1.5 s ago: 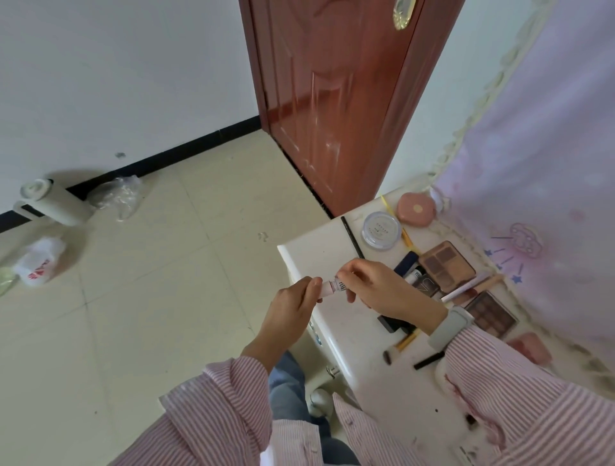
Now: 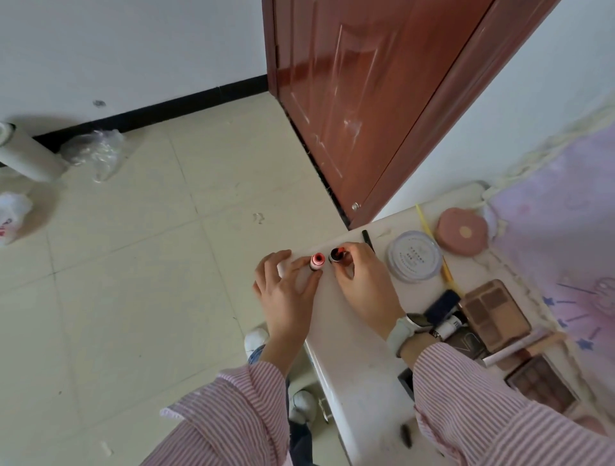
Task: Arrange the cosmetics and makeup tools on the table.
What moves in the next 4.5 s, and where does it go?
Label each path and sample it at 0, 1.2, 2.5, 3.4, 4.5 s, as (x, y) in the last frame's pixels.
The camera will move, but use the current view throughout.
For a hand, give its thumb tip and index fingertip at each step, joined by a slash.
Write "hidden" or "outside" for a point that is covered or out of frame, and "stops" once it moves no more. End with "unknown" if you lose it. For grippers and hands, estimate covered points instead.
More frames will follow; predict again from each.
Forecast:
long black eyebrow pencil: (369, 243) (354, 320) (326, 349) (376, 306) (391, 322)
left hand: (317, 272)/(308, 262) (323, 294)/(321, 282) (270, 308)/(277, 315) (337, 332)/(366, 291) (358, 330)/(351, 297)
right hand: (334, 258)/(338, 245) (381, 338)/(374, 326) (361, 353)/(345, 348) (381, 331)/(389, 324) (386, 291)/(378, 290)

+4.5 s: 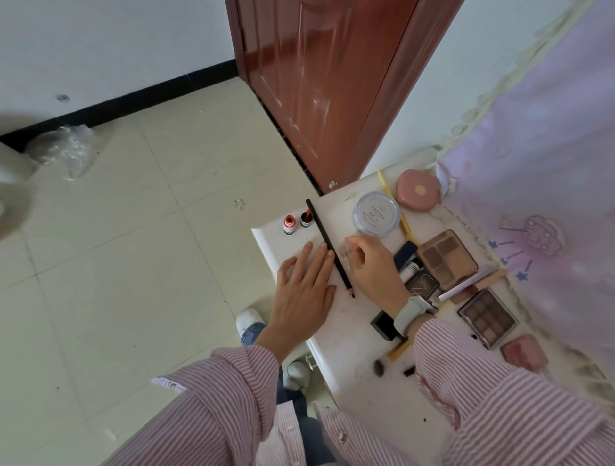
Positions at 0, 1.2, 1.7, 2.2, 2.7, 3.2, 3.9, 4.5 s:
round loose powder jar: (376, 216) (392, 230) (366, 259) (361, 264) (363, 265) (350, 260) (342, 256) (360, 232)
translucent powder jar lid: (376, 213) (389, 226) (379, 263) (372, 263) (376, 264) (402, 235) (378, 226) hidden
left hand: (330, 281)/(324, 255) (335, 267)/(328, 242) (380, 257)/(371, 226) (346, 233)/(391, 269) (357, 237)/(390, 266) (340, 236)/(356, 235) (321, 239)/(334, 236) (322, 235)/(342, 235)
right hand: (352, 245)/(346, 246) (401, 214)/(381, 216) (370, 243)/(355, 243) (356, 289)/(369, 212) (362, 266)/(367, 219) (385, 252)/(398, 207) (373, 243)/(387, 227) (354, 255)/(351, 195)

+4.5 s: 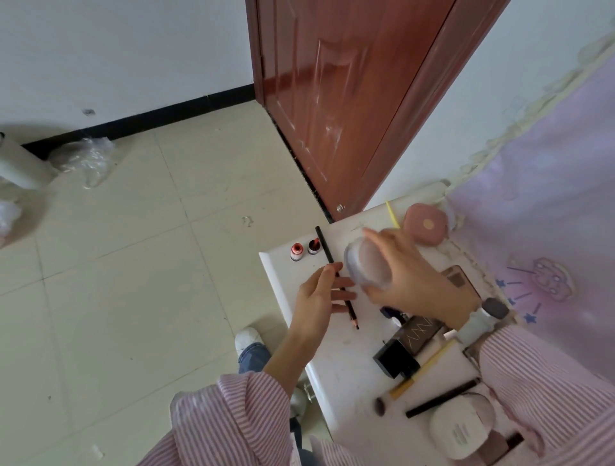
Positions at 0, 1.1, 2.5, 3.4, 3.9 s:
round loose powder jar: (366, 264) (356, 233) stops
pink cushion compact: (426, 224) (415, 222) (359, 310) (372, 308) (392, 298)
left hand: (328, 265)/(348, 266) (315, 301)/(278, 267) (336, 283)/(355, 296) (357, 281)/(382, 291) (361, 258)/(367, 272)
right hand: (360, 287)/(360, 227) (416, 227)/(414, 213) (363, 318)/(364, 294) (397, 292)/(384, 282) (423, 283)/(420, 260)

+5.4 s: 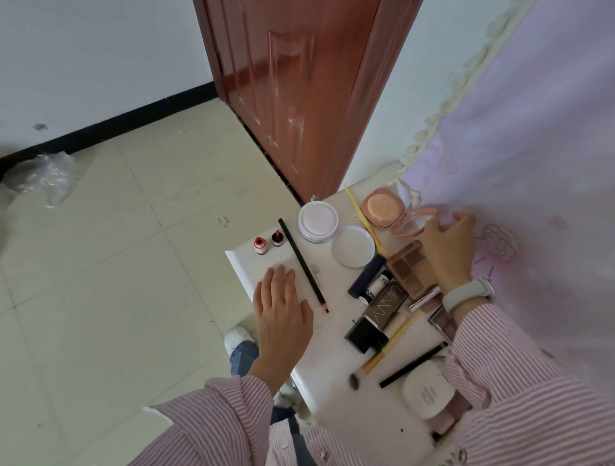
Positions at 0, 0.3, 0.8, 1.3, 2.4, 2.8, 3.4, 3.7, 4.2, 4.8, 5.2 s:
yellow brush with pale bristles: (367, 226) (367, 225) (370, 225) (317, 255) (318, 273) stops
navy and purple cosmetic stick: (374, 266) (374, 266) (374, 266) (374, 266) (362, 272) (378, 276) (314, 344) (314, 350) (312, 299) (290, 262) (290, 263)
navy cosmetic stick cap: (358, 286) (358, 286) (358, 286) hidden (351, 277) (348, 287) (303, 351) (280, 357) (272, 284) (277, 272) (276, 274)
left hand: (300, 310)/(290, 282) (301, 301)/(288, 282) (300, 301)/(287, 281) (301, 302)/(286, 280) (301, 301)/(288, 279) (300, 298)/(297, 281) (315, 350)/(311, 334) (306, 363)/(296, 333) (283, 287)/(282, 272) (280, 278)/(270, 261) (283, 325)/(266, 304)
right hand: (439, 216)/(453, 211) (389, 242)/(391, 256) (392, 239)/(394, 252) (342, 271)/(346, 276) (363, 276)/(362, 270) (371, 276)/(377, 263) (312, 336)/(307, 330) (333, 337)/(328, 335) (309, 301)/(314, 290) (297, 265)/(291, 252) (376, 288)/(367, 271)

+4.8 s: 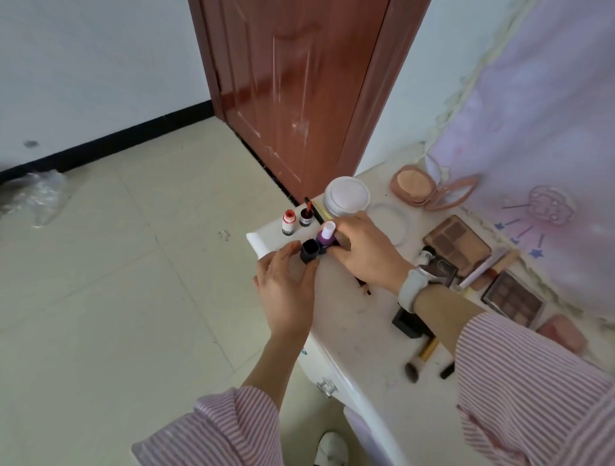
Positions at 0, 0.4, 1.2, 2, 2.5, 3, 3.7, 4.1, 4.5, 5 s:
glass foundation bottle: (440, 273) (440, 273) hidden (414, 356) (407, 348) (370, 335) (327, 288) (333, 275) (333, 281) (333, 281)
square black foundation cap: (408, 322) (408, 322) (422, 303) (451, 337) (434, 329) (473, 261) (373, 294) (351, 271) stops
black lip tint applicator cap: (414, 275) (414, 275) (414, 275) (414, 275) (414, 275) (414, 275) (414, 275) (410, 273) (406, 270) (402, 268)
left hand: (313, 258)/(300, 241) (325, 306)/(303, 284) (364, 339)/(344, 309) (461, 352)/(419, 328) (440, 339)/(412, 327) (402, 339)/(370, 301) (349, 300)/(323, 266) (341, 291)/(320, 256) (335, 313)/(299, 280) (357, 338)/(308, 308)
right hand: (330, 244)/(322, 230) (429, 257)/(416, 238) (427, 300)/(411, 281) (450, 323)/(449, 321) (432, 309)/(442, 317) (477, 244)/(466, 243) (366, 310)/(364, 274) (351, 278)/(335, 250) (407, 264)/(386, 248) (425, 259)/(413, 246)

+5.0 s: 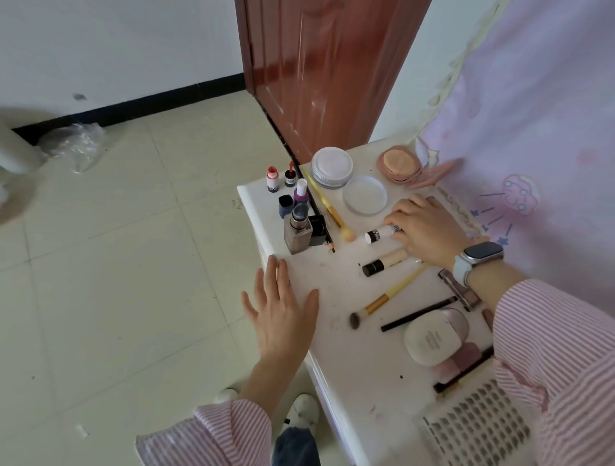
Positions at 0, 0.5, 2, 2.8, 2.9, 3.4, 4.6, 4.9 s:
white lip tint tube: (387, 231) (353, 305) (311, 288) (304, 267) stops
black lip tint applicator cap: (371, 236) (379, 299) (407, 268) (326, 259) stops
beige concealer tube with black cap: (386, 261) (386, 261) (386, 261) (386, 261) (386, 261) (392, 282) (367, 341) (361, 341)
left hand: (312, 285)/(277, 255) (360, 308)/(344, 282) (311, 295)/(311, 290) (306, 268)/(299, 258) (308, 267)/(300, 258) (321, 308)/(291, 284) (334, 319)/(328, 341) (337, 317)/(325, 337)
right hand: (392, 231)/(386, 219) (374, 286)/(376, 295) (399, 267)/(391, 266) (323, 263)/(327, 253) (323, 264)/(328, 250) (383, 287)/(374, 276) (366, 298)/(355, 305) (361, 305)/(346, 303)

